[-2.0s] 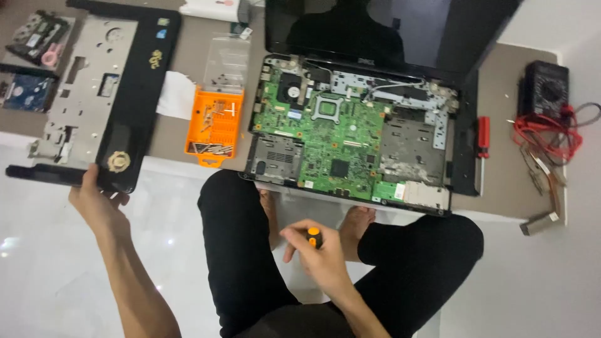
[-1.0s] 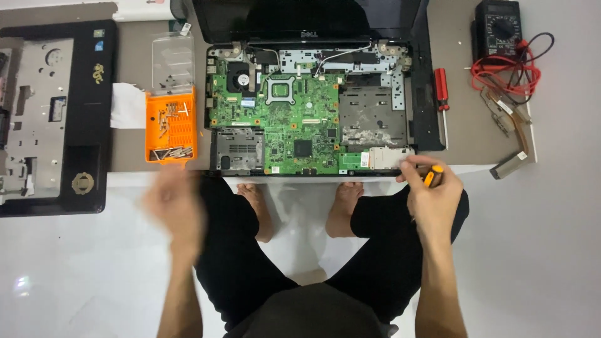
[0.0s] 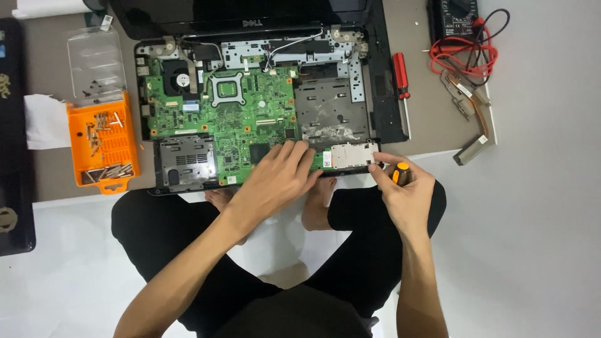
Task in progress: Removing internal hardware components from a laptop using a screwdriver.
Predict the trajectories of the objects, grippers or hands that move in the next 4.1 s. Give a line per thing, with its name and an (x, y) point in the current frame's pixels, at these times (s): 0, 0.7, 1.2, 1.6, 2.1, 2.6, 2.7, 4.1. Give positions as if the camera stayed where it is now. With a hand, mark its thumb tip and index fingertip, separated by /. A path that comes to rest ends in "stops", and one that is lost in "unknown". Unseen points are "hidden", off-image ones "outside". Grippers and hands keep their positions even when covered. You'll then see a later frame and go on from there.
orange and black screwdriver: (399, 176) (399, 170) (397, 169) (397, 168) (395, 171) (409, 165) (401, 163) (404, 160)
right hand: (372, 169)/(375, 157) (371, 166)/(375, 157) (370, 165)/(373, 157) (369, 165)/(373, 157) (371, 164)/(375, 156) (386, 156)/(388, 154) (377, 157)/(379, 154) (375, 154)/(379, 152)

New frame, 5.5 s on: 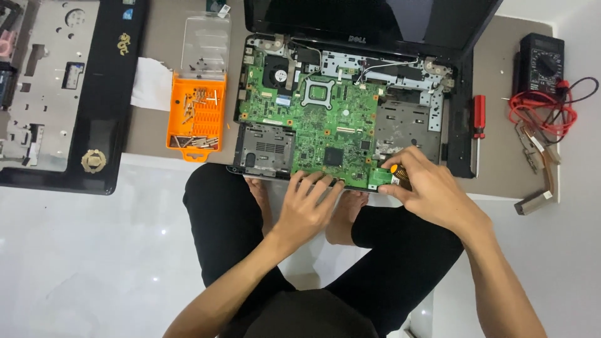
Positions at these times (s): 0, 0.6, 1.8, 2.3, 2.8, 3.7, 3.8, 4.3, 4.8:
orange and black screwdriver: (401, 176) (400, 185) (416, 155) (416, 154) (408, 155) (387, 155) (386, 155) (398, 168) (387, 159)
left hand: (336, 190)/(341, 186) (336, 190)/(342, 186) (378, 183)/(370, 168) (377, 181)/(369, 168) (376, 181)/(368, 167) (353, 157)/(357, 141) (366, 163)/(374, 140) (392, 170)/(399, 167) (388, 177)/(402, 155)
right hand: (383, 192)/(388, 168) (381, 188)/(382, 170) (437, 148)/(431, 140) (437, 147)/(432, 138) (410, 148)/(416, 145) (382, 152)/(382, 141) (383, 153)/(379, 137) (387, 160)/(398, 138) (388, 154)/(386, 145)

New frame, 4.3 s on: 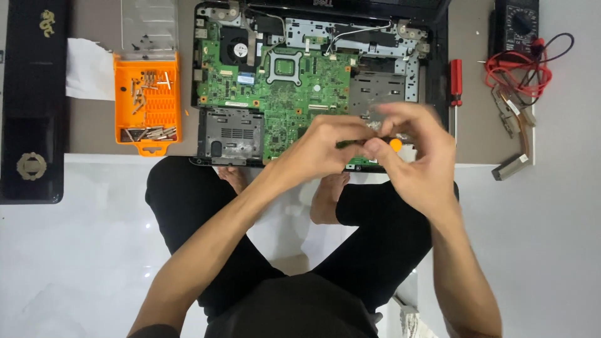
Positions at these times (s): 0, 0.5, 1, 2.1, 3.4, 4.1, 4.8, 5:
orange and black screwdriver: (379, 145) (367, 136) (372, 132) (383, 134) (368, 133) (375, 133) stops
left hand: (373, 147)/(381, 143) (369, 155)/(382, 130) (377, 151)/(377, 129) (332, 107)/(344, 101) (359, 144)/(376, 132) (366, 142)/(380, 119) (368, 143)/(376, 124) (374, 145)/(368, 129)
right hand: (367, 137)/(377, 111) (368, 130)/(365, 120) (367, 126)/(370, 121) (381, 133)/(390, 116) (372, 136)/(369, 116) (385, 127)/(379, 121) (387, 127)/(383, 112) (370, 129)/(378, 120)

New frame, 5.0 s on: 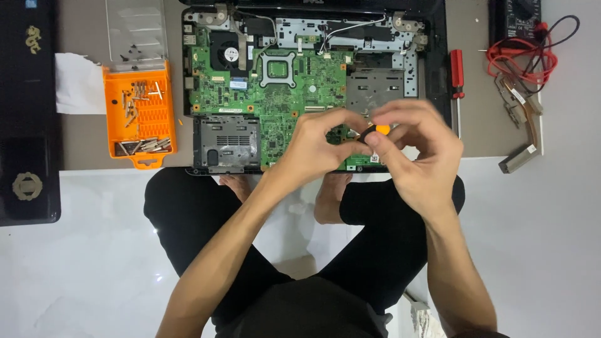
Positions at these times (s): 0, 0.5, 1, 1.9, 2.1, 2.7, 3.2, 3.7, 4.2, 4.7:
orange and black screwdriver: (371, 134) (371, 132) (374, 131) (379, 145) (376, 142) (373, 145) (373, 145) (370, 139) stops
left hand: (373, 147)/(366, 131) (371, 149)/(368, 129) (363, 139)/(376, 120) (368, 156)/(377, 139) (371, 159)/(390, 136) (373, 159)/(388, 131) (375, 159)/(375, 137) (374, 153)/(374, 131) (371, 151)/(372, 130) (366, 149)/(379, 124)
right hand: (368, 133)/(375, 123) (378, 135)/(374, 119) (393, 129)/(380, 107) (378, 145)/(379, 125) (388, 150)/(385, 131) (380, 151)/(381, 134) (378, 151)/(376, 132) (366, 151)/(385, 123) (385, 142)/(376, 118) (389, 136)/(376, 120)

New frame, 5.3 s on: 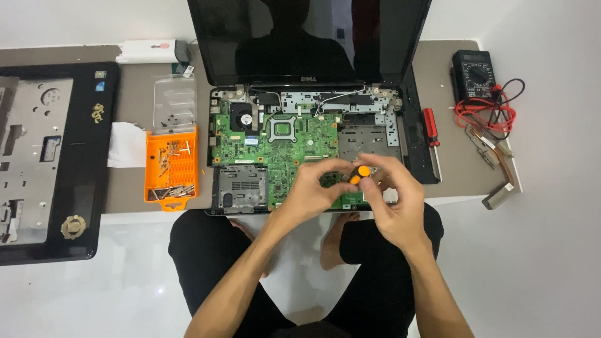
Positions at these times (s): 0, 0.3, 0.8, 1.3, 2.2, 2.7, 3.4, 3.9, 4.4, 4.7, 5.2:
orange and black screwdriver: (358, 177) (361, 175) (357, 172) (360, 176) (360, 174) (374, 175) (375, 173) (359, 177) stops
left hand: (357, 187)/(359, 167) (355, 183)/(365, 168) (358, 186)/(369, 173) (353, 181)/(365, 167) (352, 187)/(359, 164) (304, 149)/(317, 147) (309, 152)/(322, 150) (353, 185)/(367, 170) (356, 186)/(365, 167) (364, 193)/(363, 169) (359, 190)/(361, 164)
right hand: (363, 176)/(361, 157) (367, 170)/(359, 159) (361, 172)/(355, 157) (367, 175)/(362, 148) (366, 171)/(363, 146) (379, 173)/(394, 156) (379, 171)/(393, 156) (368, 176)/(358, 164) (359, 172)/(357, 162) (356, 171)/(362, 160) (356, 173)/(368, 153)

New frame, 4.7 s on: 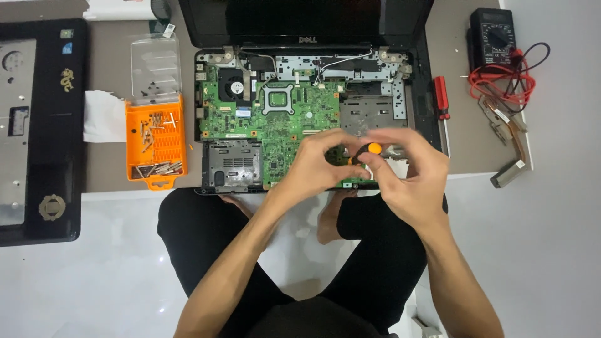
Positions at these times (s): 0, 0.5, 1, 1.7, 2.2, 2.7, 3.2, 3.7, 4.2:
left hand: (366, 173)/(367, 146) (361, 170)/(365, 141) (364, 171)/(361, 151) (361, 167)/(370, 151) (363, 171)/(364, 148) (357, 164)/(367, 147) (361, 168)/(361, 149) (364, 171)/(363, 148) (360, 165)/(363, 143)
right hand: (360, 150)/(368, 137) (360, 152)/(375, 130) (357, 153)/(361, 139) (363, 149)/(366, 140) (352, 154)/(363, 138) (370, 144)/(356, 136) (362, 152)/(358, 142) (349, 163)/(354, 145) (356, 154)/(355, 138)

